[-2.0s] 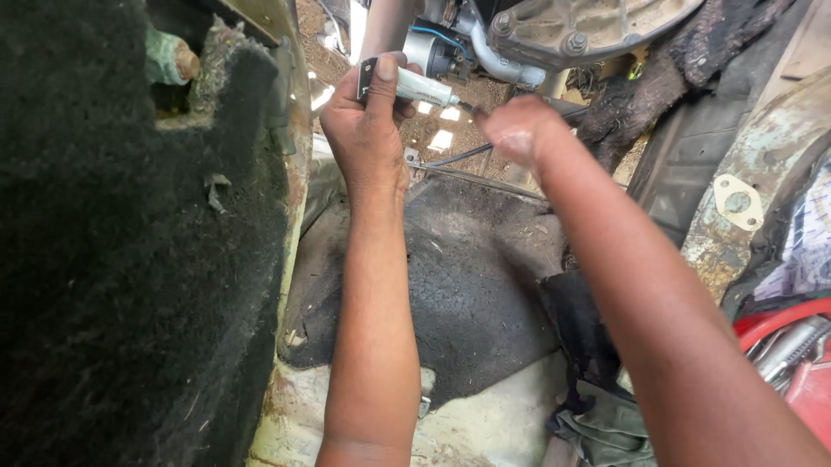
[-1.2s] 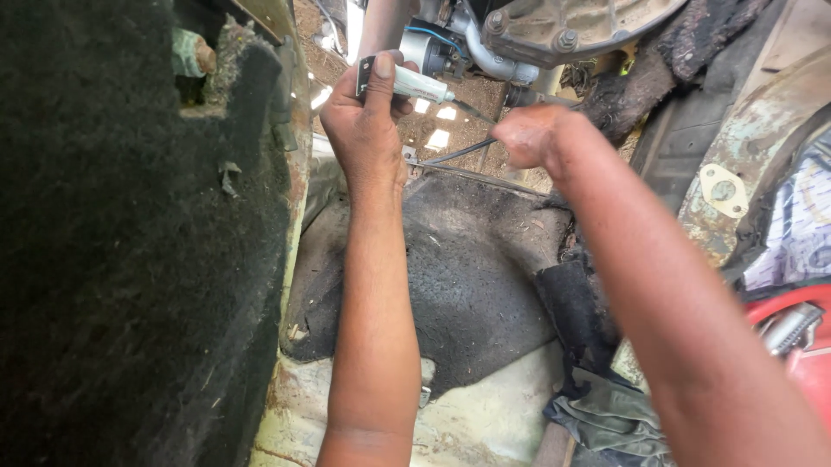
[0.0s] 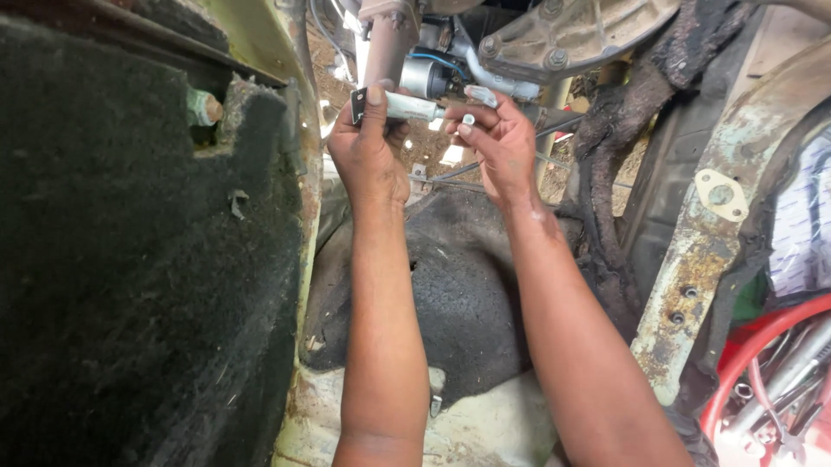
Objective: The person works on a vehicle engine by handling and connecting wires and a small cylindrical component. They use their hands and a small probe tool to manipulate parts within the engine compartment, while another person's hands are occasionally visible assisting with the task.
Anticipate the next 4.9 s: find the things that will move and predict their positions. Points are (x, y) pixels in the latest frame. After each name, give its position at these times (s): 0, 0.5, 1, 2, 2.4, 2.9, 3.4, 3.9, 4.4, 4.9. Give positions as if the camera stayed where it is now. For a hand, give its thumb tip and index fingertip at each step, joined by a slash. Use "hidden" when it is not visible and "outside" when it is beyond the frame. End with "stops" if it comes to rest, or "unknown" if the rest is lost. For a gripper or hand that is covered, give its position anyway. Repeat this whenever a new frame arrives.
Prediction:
white sealant tube: (403, 106) (391, 97) (388, 96) (405, 100) (412, 103) (414, 102) (412, 99) (412, 98) (413, 102) (438, 102)
small white tube cap: (469, 119) (443, 145) (431, 165) (461, 113) (458, 110) (460, 102) (457, 102) (456, 101) (459, 106) (480, 108)
left hand: (372, 87)/(383, 85) (361, 86)/(370, 83) (363, 83)/(366, 75) (373, 87)/(383, 81) (384, 87)/(394, 81) (390, 96)/(393, 83) (390, 96)/(391, 82) (386, 95)/(390, 78) (391, 99)/(393, 83) (409, 99)/(406, 80)
right hand: (466, 125)/(473, 86) (443, 150)/(439, 86) (436, 170)/(427, 96) (462, 122)/(467, 50) (455, 120)/(456, 47) (460, 106)/(483, 43) (461, 91)/(497, 33) (480, 89)/(505, 26) (468, 108)/(492, 24) (485, 99)/(529, 23)

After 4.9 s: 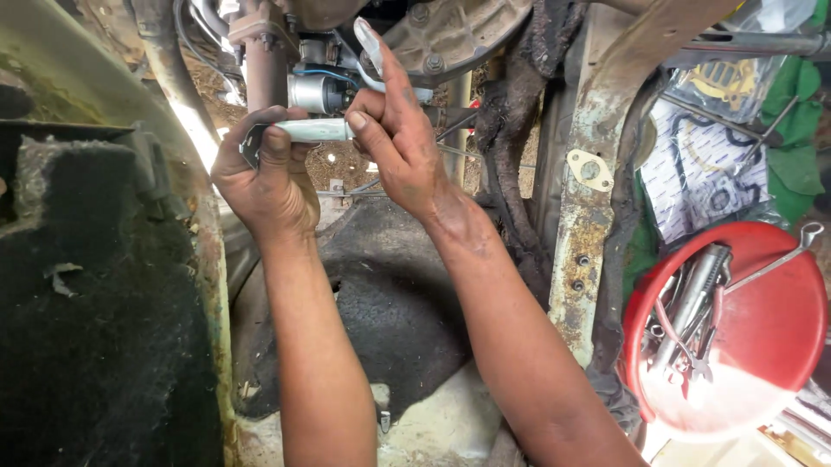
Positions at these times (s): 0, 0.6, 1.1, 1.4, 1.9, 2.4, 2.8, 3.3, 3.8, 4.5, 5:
white sealant tube: (306, 130) (426, 124) hidden hidden hidden hidden hidden hidden hidden hidden hidden
left hand: (273, 131)/(269, 111) (280, 175)/(253, 91) (191, 137)/(214, 103) (151, 144)/(179, 113) (157, 144)/(191, 118) (164, 134)/(200, 110) (179, 138)/(213, 117) (225, 130)/(249, 118) (384, 134)/(384, 128) (448, 129)/(429, 114) (452, 131)/(433, 119)
right hand: (353, 119)/(377, 40) (517, 109)/outside (583, 280)/(595, 246) (581, 302)/(594, 269) (411, 297)/(386, 253) (359, 161)/(373, 137) (365, 176)/(367, 137) (388, 159)/(400, 167) (402, 105)/(418, 96) (488, 141)/(446, 128) (459, 124)/(407, 113)

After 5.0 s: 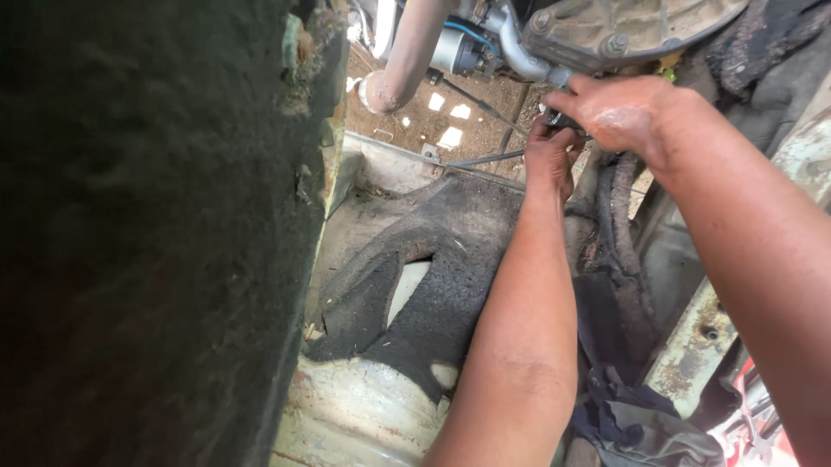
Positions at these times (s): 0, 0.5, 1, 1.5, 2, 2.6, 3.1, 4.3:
left hand: (579, 132)/(562, 114) (575, 131)/(558, 114) (572, 131)/(557, 115) (574, 126)/(558, 110) (571, 126)/(555, 108) (579, 117)/(564, 101) (579, 107)/(562, 105) (567, 113)/(551, 109)
right hand: (610, 126)/(552, 98) (595, 124)/(579, 106) (586, 115)/(551, 96) (617, 145)/(558, 103) (619, 119)/(574, 104) (656, 142)/(595, 137) (688, 165)/(663, 135) (675, 171)/(660, 126)

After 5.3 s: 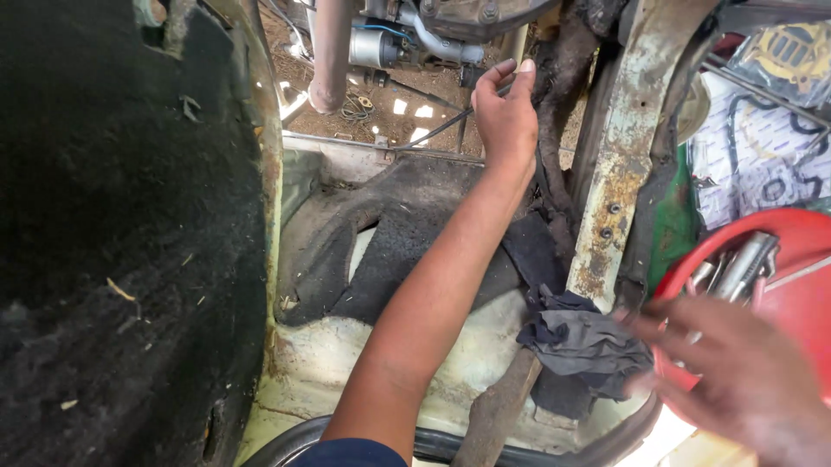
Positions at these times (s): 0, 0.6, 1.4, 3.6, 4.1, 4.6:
crumpled gray rag: (584, 344) (569, 269) (434, 137) hidden (448, 147) (485, 133)
black rubber hose: (480, 78) (503, 83) (503, 83) (503, 83) (503, 83) (491, 84)
left hand: (527, 65)/(515, 67) (566, 66)/(574, 74) (479, 78)/(476, 82) unknown
right hand: (629, 376)/(617, 311) (609, 345)/(626, 311) (537, 223)/(537, 215) (557, 465)/(533, 444) (511, 245)/(518, 236) (521, 74)/(518, 63)

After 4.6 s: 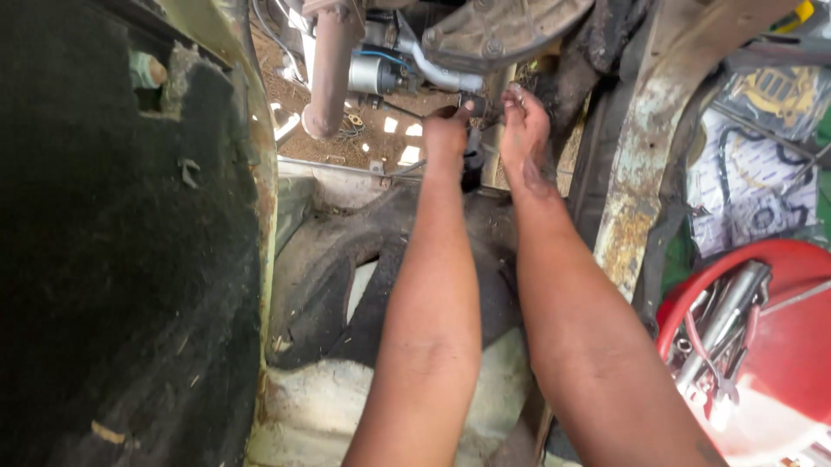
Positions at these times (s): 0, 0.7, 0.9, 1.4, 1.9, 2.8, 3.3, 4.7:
crumpled gray rag: (473, 153) (516, 152) (517, 158) (505, 171) (505, 165) (517, 155) (508, 173) (608, 161)
black rubber hose: (483, 108) (475, 94) (477, 96) (489, 110) (489, 93) (494, 86) stops
left hand: (471, 102)/(462, 105) (478, 93)/(477, 99) (482, 97)/(487, 106) (497, 110)/(495, 118) (503, 100)/(508, 100) (502, 82)/(501, 89) (473, 131)/(491, 128) (532, 96)/(529, 91)
right hand: (512, 97)/(510, 87) (491, 93)/(500, 91) (489, 97)/(502, 96) (498, 117)/(514, 115) (510, 106)/(515, 103) (505, 88)/(504, 78) (529, 147)/(522, 155) (648, 129)/(635, 128)

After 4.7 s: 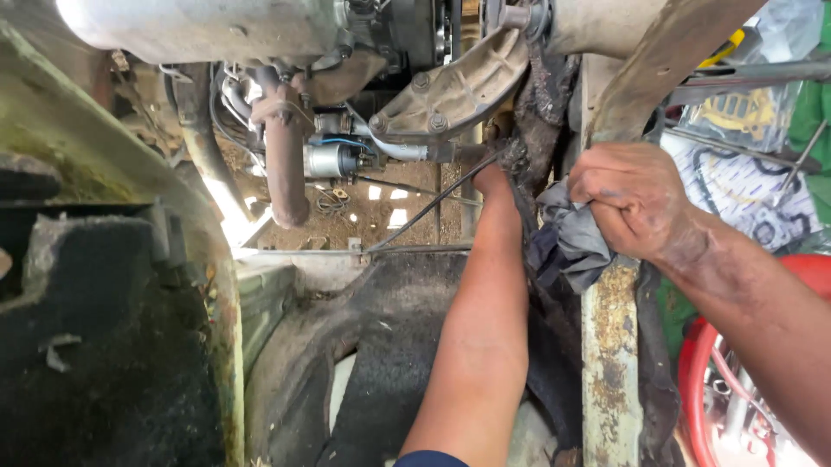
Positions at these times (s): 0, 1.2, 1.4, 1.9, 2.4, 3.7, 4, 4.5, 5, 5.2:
crumpled gray rag: (569, 236) (576, 285) (454, 281) (474, 229) hidden (549, 241) (536, 231) outside outside outside
pink-handled pliers: (783, 418) (783, 418) (783, 418) (783, 418) (783, 418) (783, 418) (783, 418) (750, 402) (730, 392) (754, 393)
left hand: (501, 141)/(497, 135) (463, 188)/(451, 188) (445, 161)/(464, 171) (457, 187)/(446, 185) (531, 182)/(517, 172) (573, 183)/(561, 164) (544, 151)/(529, 142) (753, 389)/(779, 353) outside outside
right hand: (604, 195)/(589, 200) (558, 229)/(564, 215) (433, 217)/(450, 220) (499, 170)/(489, 166) (498, 157)/(494, 152) (423, 179)/(422, 164) (423, 252)/(419, 234) outside/(814, 464) (721, 413)/(737, 403) (745, 428)/(748, 425)

